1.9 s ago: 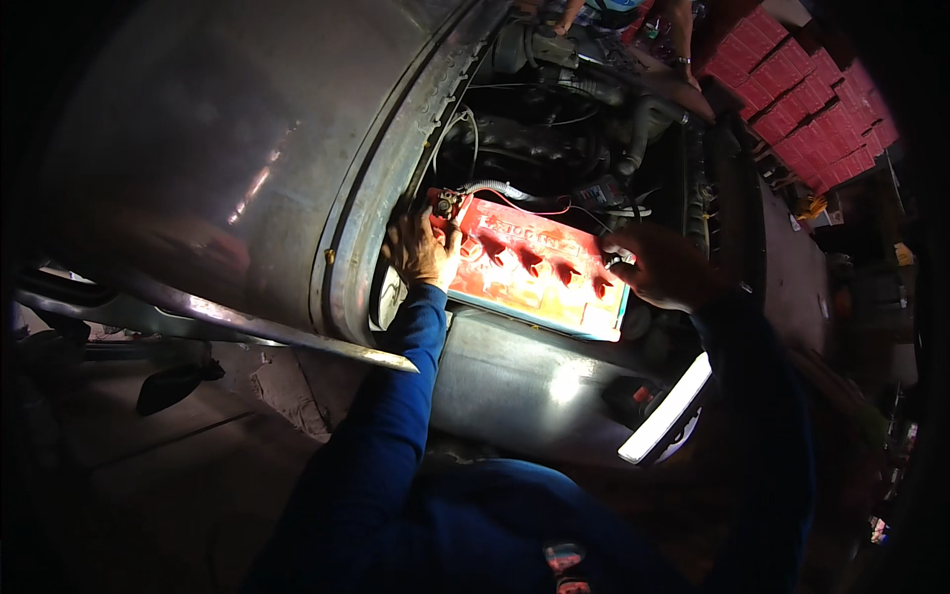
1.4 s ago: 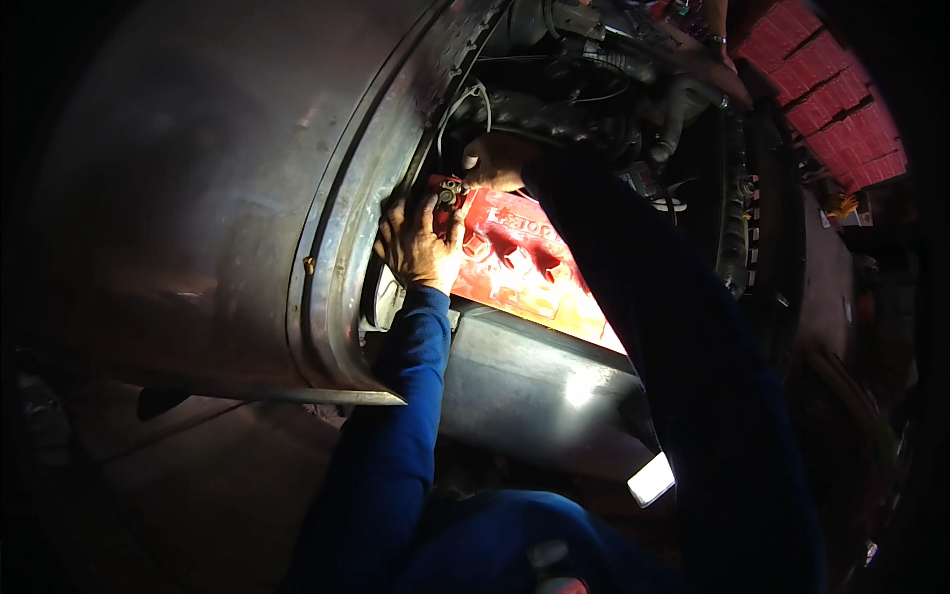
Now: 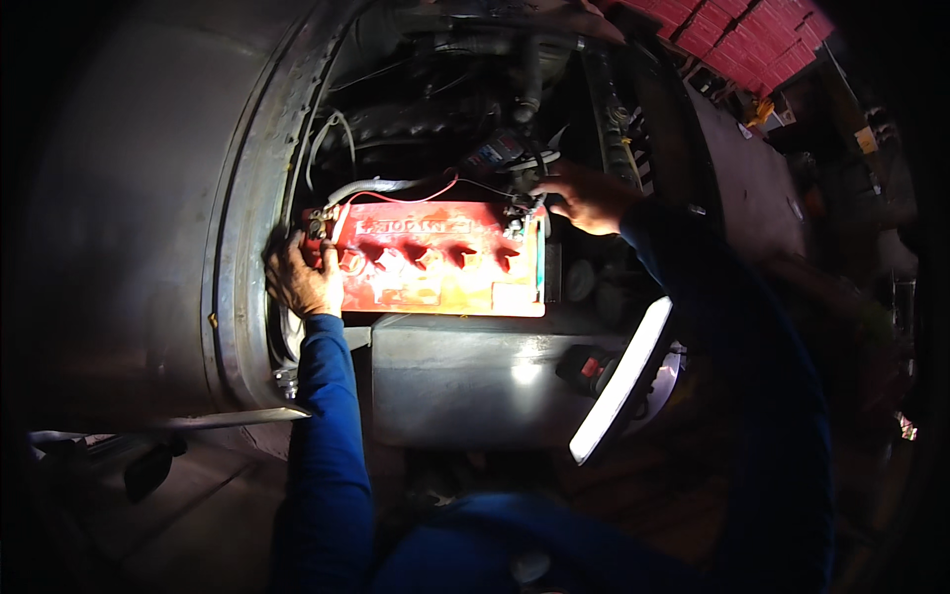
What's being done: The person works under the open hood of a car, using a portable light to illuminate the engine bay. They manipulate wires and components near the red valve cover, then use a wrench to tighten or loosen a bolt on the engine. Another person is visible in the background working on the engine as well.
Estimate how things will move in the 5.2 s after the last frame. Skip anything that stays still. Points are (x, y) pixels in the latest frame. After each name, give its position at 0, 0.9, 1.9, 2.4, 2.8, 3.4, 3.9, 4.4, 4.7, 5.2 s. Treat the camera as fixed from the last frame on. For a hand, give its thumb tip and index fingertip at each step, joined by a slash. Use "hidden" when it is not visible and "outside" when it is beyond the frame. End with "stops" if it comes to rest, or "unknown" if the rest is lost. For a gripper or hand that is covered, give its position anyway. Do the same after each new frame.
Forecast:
left hand: (326, 243)/(298, 232) (295, 243)/(270, 237) (465, 481)/(444, 483) (702, 411)/(691, 392) (707, 268)/(695, 237) (676, 271)/(650, 268) (659, 295)/(635, 295) (707, 124)/(703, 108) (683, 60)/(677, 46) (633, 30)/(619, 35)
right hand: (548, 205)/(536, 191) (648, 196)/(641, 171) (745, 382)/(745, 369) (754, 383)/(755, 371) (760, 360)/(759, 351) (776, 302)/(774, 297) (776, 245)/(775, 243) (756, 168)/(750, 163) (725, 111)/(717, 106) (649, 40)/(638, 36)

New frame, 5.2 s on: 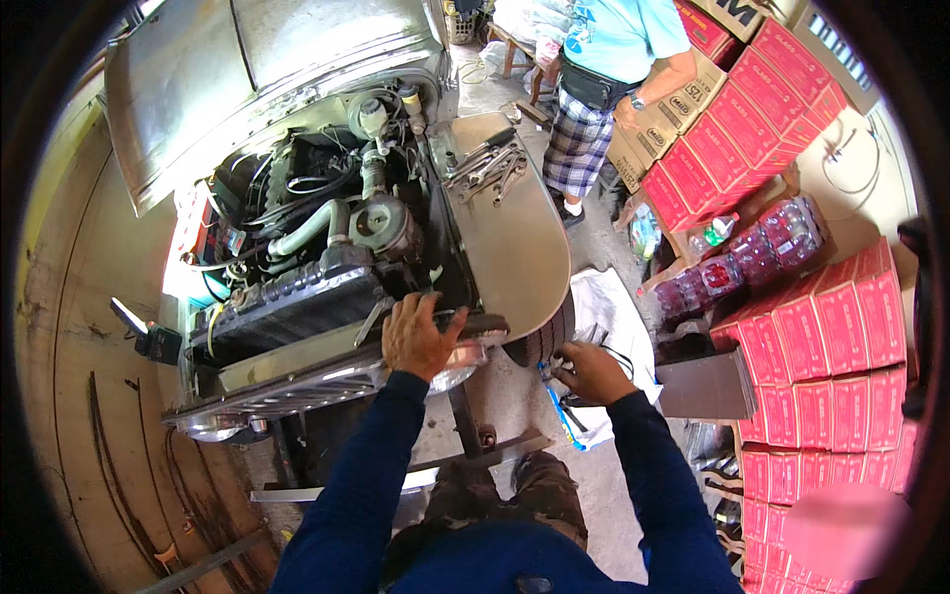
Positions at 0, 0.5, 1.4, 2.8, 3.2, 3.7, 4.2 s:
silver open-end wrench: (484, 172) (484, 172) (469, 178) outside (222, 584) (170, 559) (121, 450)
left hand: (462, 312)/(435, 296) (431, 320)/(412, 304) (431, 323)/(413, 312) outside/(306, 584) (253, 587)/(267, 585) (192, 564)/(194, 563) (162, 486)/(163, 474)
right hand: (558, 374)/(561, 355) (504, 186)/(502, 174) (487, 174)/(482, 171) (273, 562)/(265, 555) (229, 562)/(232, 561) (186, 552)/(193, 546) (144, 451)/(155, 447)

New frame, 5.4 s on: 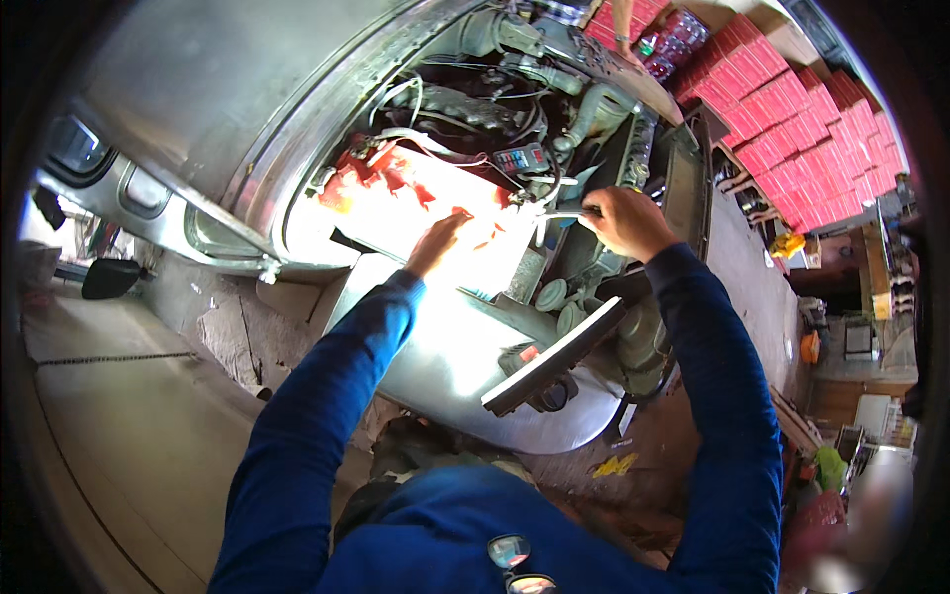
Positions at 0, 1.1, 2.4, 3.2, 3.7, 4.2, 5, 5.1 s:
silver open-end wrench: (568, 212) (540, 211) (548, 216) (529, 228) (548, 228) (554, 205) (516, 236) (516, 236)
left hand: (479, 242)/(482, 217) (492, 216)/(497, 199) (556, 217)/(540, 218) (553, 218)/(537, 211) (554, 218)/(528, 215) stops
right hand: (584, 218)/(594, 216) (559, 223)/(562, 226) (565, 215)/(570, 221) (525, 257)/(531, 256) (545, 257)/(548, 258) (570, 205)/(583, 211) (497, 260)/(509, 258) (489, 260)/(501, 258)

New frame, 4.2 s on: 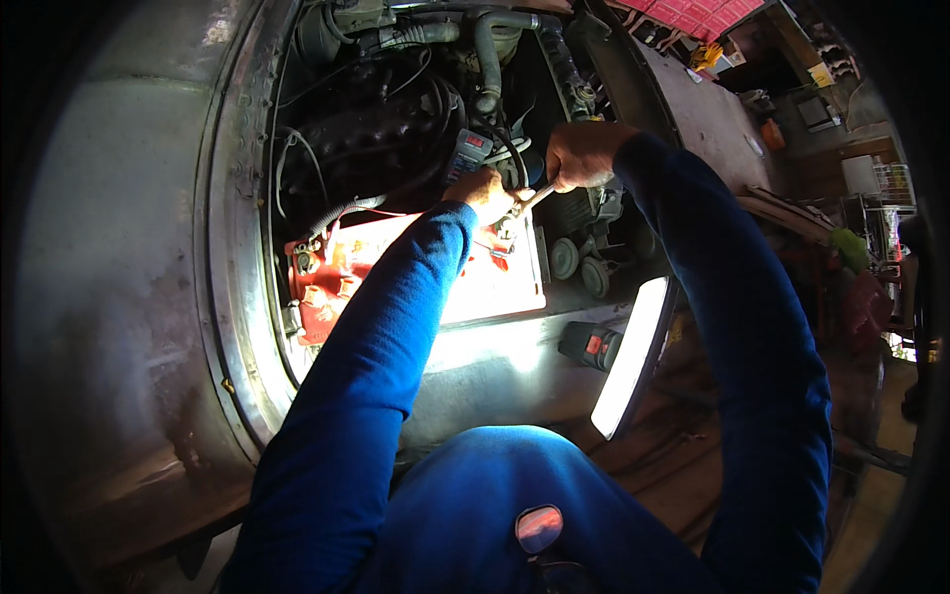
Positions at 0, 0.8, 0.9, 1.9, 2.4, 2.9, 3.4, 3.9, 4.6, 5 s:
silver open-end wrench: (539, 195) (522, 250) (521, 249) (722, 329) (559, 215) (537, 222) (542, 215) (573, 216) (762, 461) (735, 510)
thin-framed eyeglasses: hidden hidden hidden hidden hidden hidden hidden hidden (720, 521) (678, 571)
left hand: (525, 197)/(496, 204) (528, 195)/(494, 200) (527, 196)/(492, 198) (507, 209)/(490, 200) (485, 220)/(460, 205) (484, 230)/(452, 212) (495, 231)/(461, 211) (492, 226)/(457, 208) (523, 345)/(504, 303) (510, 483)/(485, 458)
right hand: (556, 188)/(570, 184) (519, 286)/(529, 276) (511, 289)/(521, 280) (725, 361)/(734, 333) (583, 221)/(574, 221) (551, 222)/(541, 224) (549, 215)/(540, 209) (599, 228)/(591, 212) (769, 526)/(751, 539) (736, 579)/(711, 592)

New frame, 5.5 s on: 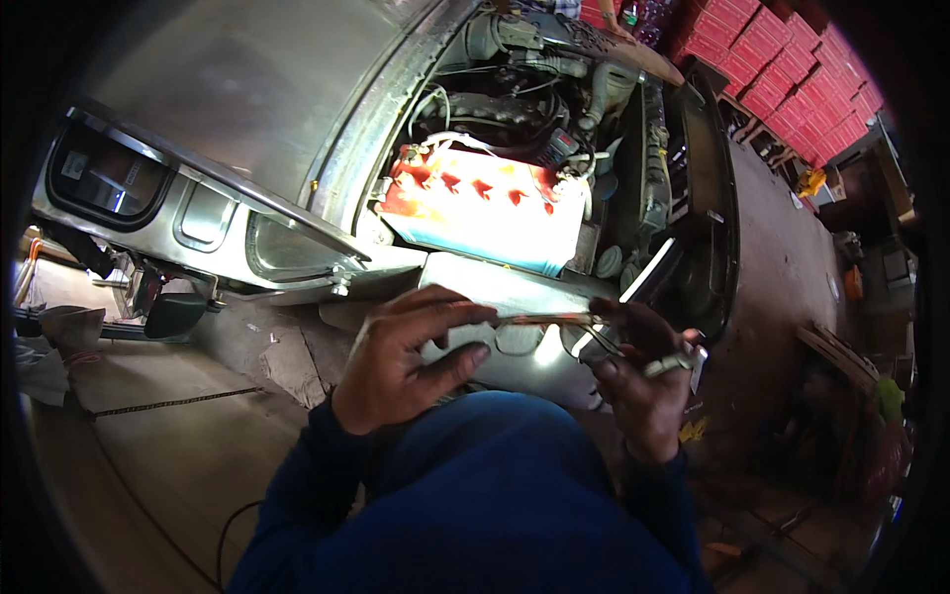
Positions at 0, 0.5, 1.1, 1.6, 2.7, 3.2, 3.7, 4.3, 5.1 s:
silver open-end wrench: (672, 361) (638, 367) (556, 407) hidden (782, 464) (784, 369) (768, 334) (738, 297) (647, 184)
thin-framed eyeglasses: (546, 330) (524, 357) (523, 386) (520, 380) hidden hidden hidden hidden hidden
left hand: (478, 359)/(489, 313) (487, 362)/(493, 343) (498, 399)/(484, 380) (474, 388)/(488, 365) unknown
right hand: (590, 369)/(615, 310) (557, 388)/(571, 333) (560, 395)/(553, 375) (572, 376)/(570, 358) unknown

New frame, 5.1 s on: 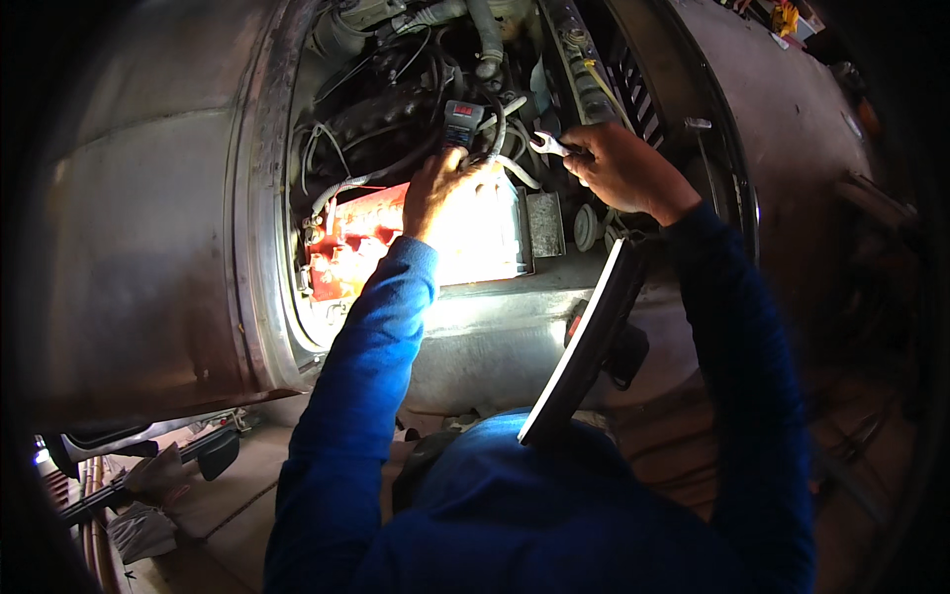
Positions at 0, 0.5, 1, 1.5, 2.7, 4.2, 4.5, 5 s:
silver open-end wrench: (563, 148) (654, 278) (644, 330) (638, 349) (647, 336) hidden hidden hidden
left hand: (488, 186)/(487, 165) (490, 188)/(487, 171) (494, 187)/(483, 177) (495, 194)/(486, 170) (452, 183)/(447, 179) stops
right hand: (564, 163)/(566, 156) (654, 290)/(656, 275) (640, 333)/(651, 325) (639, 325)/(652, 320) (487, 195)/(484, 173) stops

